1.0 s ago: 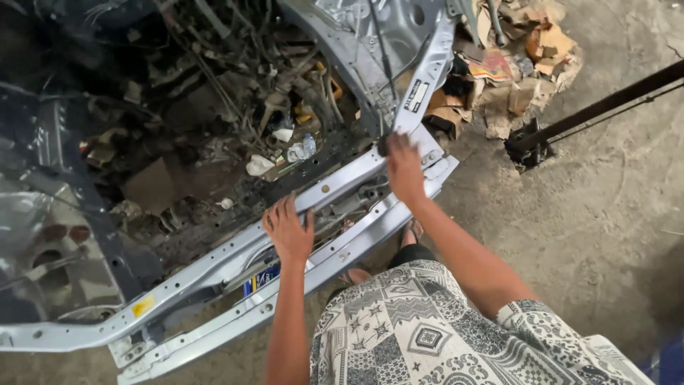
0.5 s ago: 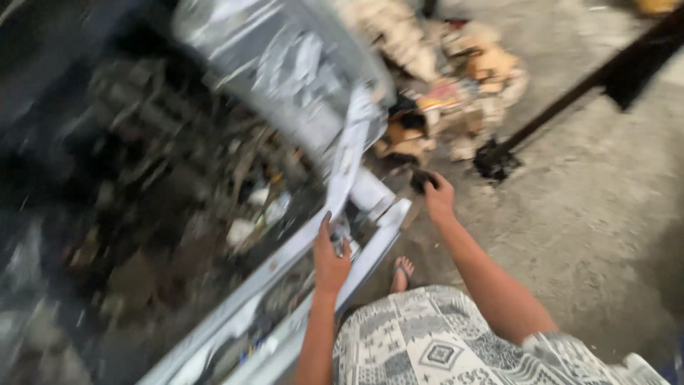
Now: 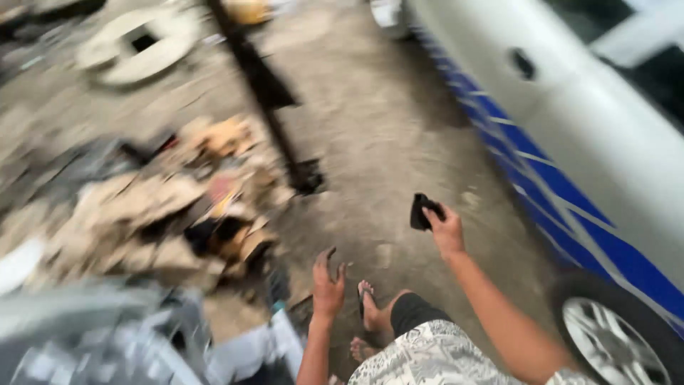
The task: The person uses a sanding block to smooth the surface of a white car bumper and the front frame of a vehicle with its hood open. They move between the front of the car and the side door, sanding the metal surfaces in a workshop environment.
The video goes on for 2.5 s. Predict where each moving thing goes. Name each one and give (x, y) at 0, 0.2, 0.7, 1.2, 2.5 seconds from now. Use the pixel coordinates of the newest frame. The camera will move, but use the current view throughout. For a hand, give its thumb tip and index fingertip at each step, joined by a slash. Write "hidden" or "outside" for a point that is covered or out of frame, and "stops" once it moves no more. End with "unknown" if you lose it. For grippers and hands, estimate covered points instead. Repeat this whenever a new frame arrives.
black sanding block: (424, 212) (515, 208) (665, 114) outside outside
left hand: (343, 264)/(334, 247) (419, 228)/(413, 210) (578, 110)/(581, 95) outside outside
right hand: (427, 206)/(428, 205) (519, 205)/(524, 203) (676, 114)/(680, 107) outside outside

